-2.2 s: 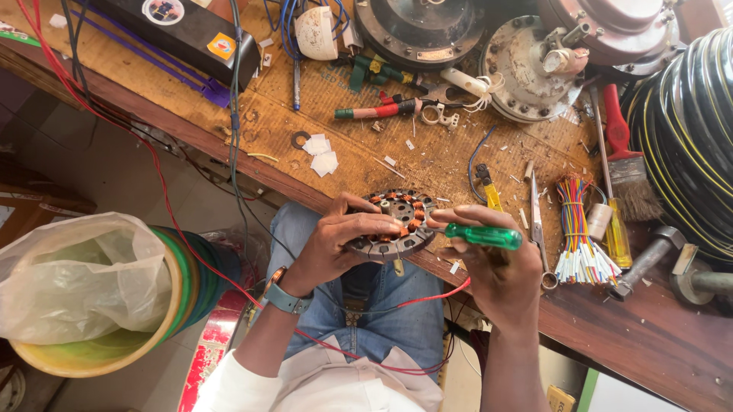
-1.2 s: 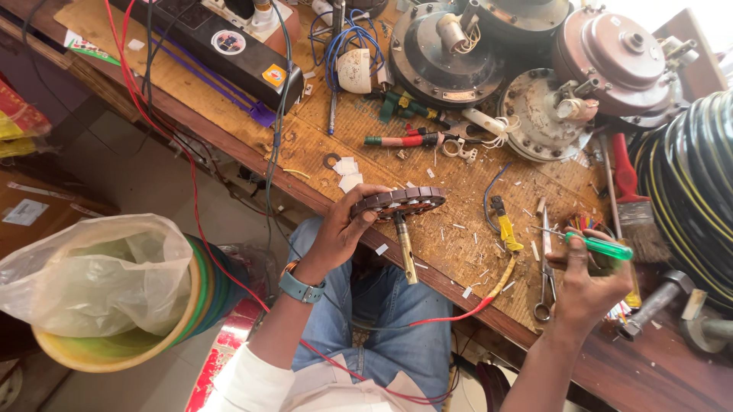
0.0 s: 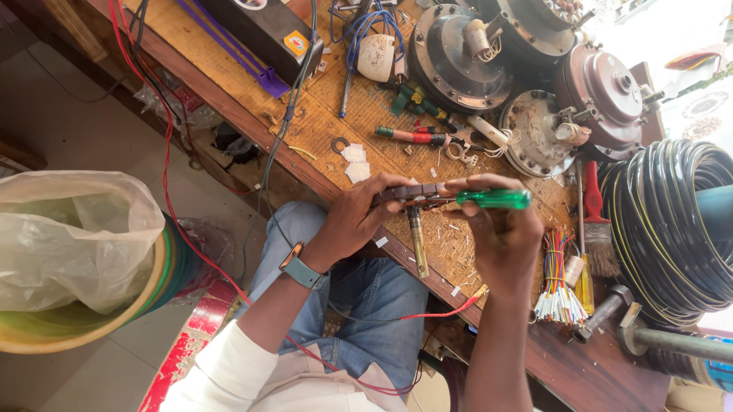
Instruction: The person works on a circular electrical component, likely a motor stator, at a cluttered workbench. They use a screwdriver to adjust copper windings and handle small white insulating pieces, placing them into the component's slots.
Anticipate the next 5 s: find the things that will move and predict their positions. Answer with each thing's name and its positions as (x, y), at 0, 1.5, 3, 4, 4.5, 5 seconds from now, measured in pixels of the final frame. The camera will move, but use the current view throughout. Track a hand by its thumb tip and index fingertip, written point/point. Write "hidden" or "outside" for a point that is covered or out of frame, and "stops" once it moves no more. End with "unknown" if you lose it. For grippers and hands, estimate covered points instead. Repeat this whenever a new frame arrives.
round motor stator with copper windings and shaft: (411, 196) (472, 250) (445, 225) stops
green-handled screwdriver: (476, 199) (531, 236) stops
left hand: (403, 203)/(407, 182) (436, 293)/(436, 268) (364, 304)/(363, 298) outside/(385, 408) (370, 384)/(374, 378) (374, 369)/(378, 362)
right hand: (466, 197)/(473, 180) (501, 246)/(510, 230) (503, 393)/(493, 393) outside (462, 407)/(477, 410) (470, 406)/(480, 405)

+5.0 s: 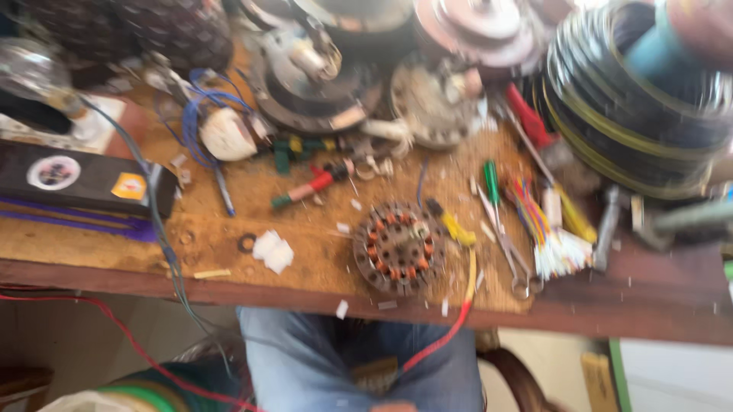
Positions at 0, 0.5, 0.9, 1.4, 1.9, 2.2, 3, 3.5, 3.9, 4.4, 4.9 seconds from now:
small white insulating paper piece: hidden outside outside outside outside (412, 400) (417, 399) (412, 399) outside (420, 403) (428, 391)
left hand: outside/(429, 411) outside outside outside outside (413, 405)/(410, 402) (412, 403)/(414, 396) (410, 403)/(412, 394) outside/(406, 411) (414, 402)/(414, 396) (422, 395)/(414, 395)
right hand: (548, 385)/(557, 377) outside outside outside outside/(459, 409) (415, 407)/(417, 394) (422, 401)/(425, 395) (418, 402)/(423, 404) outside/(422, 406) (423, 391)/(422, 391) (431, 399)/(422, 386)

